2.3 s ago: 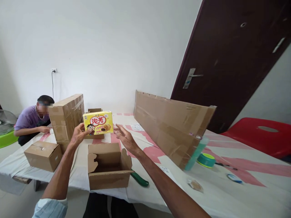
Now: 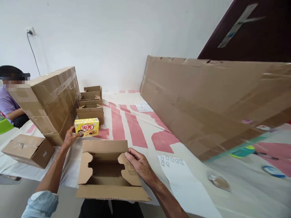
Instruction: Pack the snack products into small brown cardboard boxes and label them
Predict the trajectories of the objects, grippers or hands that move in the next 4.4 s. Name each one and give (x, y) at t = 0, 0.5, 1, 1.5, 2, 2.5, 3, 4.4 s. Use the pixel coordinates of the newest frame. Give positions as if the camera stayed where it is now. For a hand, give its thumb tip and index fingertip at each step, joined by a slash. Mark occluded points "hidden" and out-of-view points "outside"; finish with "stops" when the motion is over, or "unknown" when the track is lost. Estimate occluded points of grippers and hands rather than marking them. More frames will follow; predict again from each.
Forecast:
yellow snack box: (87, 127) (91, 121) stops
small open cardboard box: (108, 171) (109, 174) (109, 178) (111, 180) (110, 181) (94, 153) (94, 148) (94, 148)
strip of clear tape: hidden hidden hidden hidden (113, 150) (136, 139) (177, 193) outside
left hand: (83, 134)/(80, 129) (88, 126)/(84, 125) (87, 125)/(89, 128) (91, 156)/(90, 154) (91, 156)/(91, 155) (83, 139)/(79, 137) (162, 170)/(162, 164) outside
right hand: (124, 152)/(127, 160) (128, 154)/(128, 163) (129, 156)/(125, 159) (120, 148)/(118, 147) (111, 148)/(117, 154) (139, 134)/(137, 139) (180, 192)/(176, 192) outside

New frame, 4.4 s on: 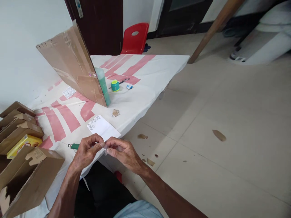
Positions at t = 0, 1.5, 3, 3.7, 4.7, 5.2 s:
crumpled wad of tape: (115, 113) (97, 135) outside outside outside outside
strip of clear tape: (105, 147) (117, 154) outside hidden hidden hidden
left hand: (107, 142)/(104, 147) (99, 142)/(96, 132) outside outside outside outside
right hand: (106, 149)/(106, 150) (116, 147)/(115, 149) outside outside outside outside

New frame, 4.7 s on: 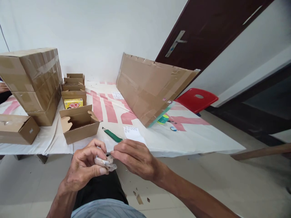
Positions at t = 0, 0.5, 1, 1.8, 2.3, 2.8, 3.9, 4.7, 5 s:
crumpled wad of tape: (105, 163) (95, 148) (92, 143) (95, 142) (98, 144) (96, 144) (99, 148) (103, 151) (103, 150)
left hand: (109, 172)/(108, 163) (98, 149)/(96, 141) (97, 143)/(93, 137) (96, 144)/(98, 137) (96, 148)/(105, 144) (101, 149)/(102, 141) (100, 148)/(99, 144) (104, 150)/(104, 144) (103, 150)/(103, 142)
right hand: (118, 157)/(110, 160) (104, 152)/(103, 159) (97, 150)/(95, 159) (100, 148)/(99, 157) (99, 145)/(99, 158) (100, 152)/(93, 154) (104, 148)/(102, 152) stops

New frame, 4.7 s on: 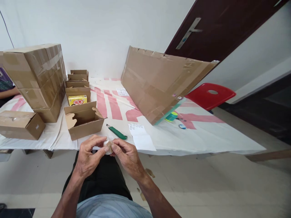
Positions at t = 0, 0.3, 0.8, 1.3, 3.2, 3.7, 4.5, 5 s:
small open cardboard box: (84, 121) (84, 121) (84, 121) (84, 121) (84, 122) (87, 126) (84, 112) (78, 105)
crumpled wad of tape: (108, 147) (107, 147) (107, 143) (137, 128) (156, 132) stops
left hand: (109, 147)/(109, 141) (108, 146)/(108, 139) (106, 142)/(107, 137) (107, 143)/(108, 134) (76, 128)/(71, 115) (77, 141)/(72, 116) (61, 125)/(60, 123) (85, 119)/(84, 121)
right hand: (111, 144)/(108, 149) (111, 144)/(109, 150) (111, 140)/(106, 145) (140, 129)/(138, 131) (80, 124)/(78, 123) (101, 133)/(104, 124) (100, 113)/(98, 117) (98, 122)/(97, 120)

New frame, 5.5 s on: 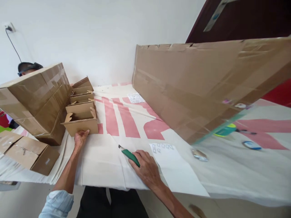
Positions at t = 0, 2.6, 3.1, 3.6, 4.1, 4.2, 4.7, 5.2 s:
small open cardboard box: (81, 120) (82, 107) stops
small taped cardboard box: (33, 156) (32, 158) (46, 159) (62, 158) (89, 160) (91, 159) (101, 161) (103, 161)
small white label sticker: (48, 161) hidden hidden hidden hidden hidden (75, 169) (85, 168)
left hand: (89, 130)/(87, 136) (58, 158)/(52, 143) (52, 165)/(48, 152) (34, 159)/(28, 153) (61, 173)/(58, 161) (66, 178)/(61, 155) (81, 192)/(70, 153) (89, 194)/(74, 158)

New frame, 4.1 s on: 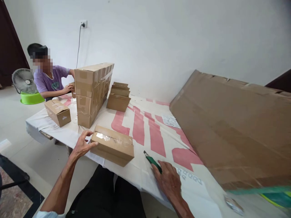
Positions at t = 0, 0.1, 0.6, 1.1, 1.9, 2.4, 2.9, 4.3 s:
small taped cardboard box: (113, 146) (114, 146) (127, 151) (130, 151) (135, 149) (136, 150) (137, 150) (127, 144)
green utility knife: (153, 162) (153, 161) hidden hidden hidden hidden hidden (159, 161)
small white label sticker: hidden hidden (105, 145) (113, 149) (129, 151) (131, 152) (132, 152) (198, 175)
left hand: (96, 142)/(93, 133) (99, 147)/(96, 130) (111, 162)/(109, 131) (119, 166)/(116, 135) (137, 170)/(130, 140) (139, 171)/(134, 140) (141, 171)/(135, 140) (117, 149)/(111, 129)
right hand: (153, 163)/(155, 162) (152, 159)/(152, 157) (149, 154)/(147, 150) (153, 156)/(149, 151) (134, 147)/(128, 148) (134, 147)/(131, 150) (135, 148)/(132, 153) (199, 176)/(197, 177)

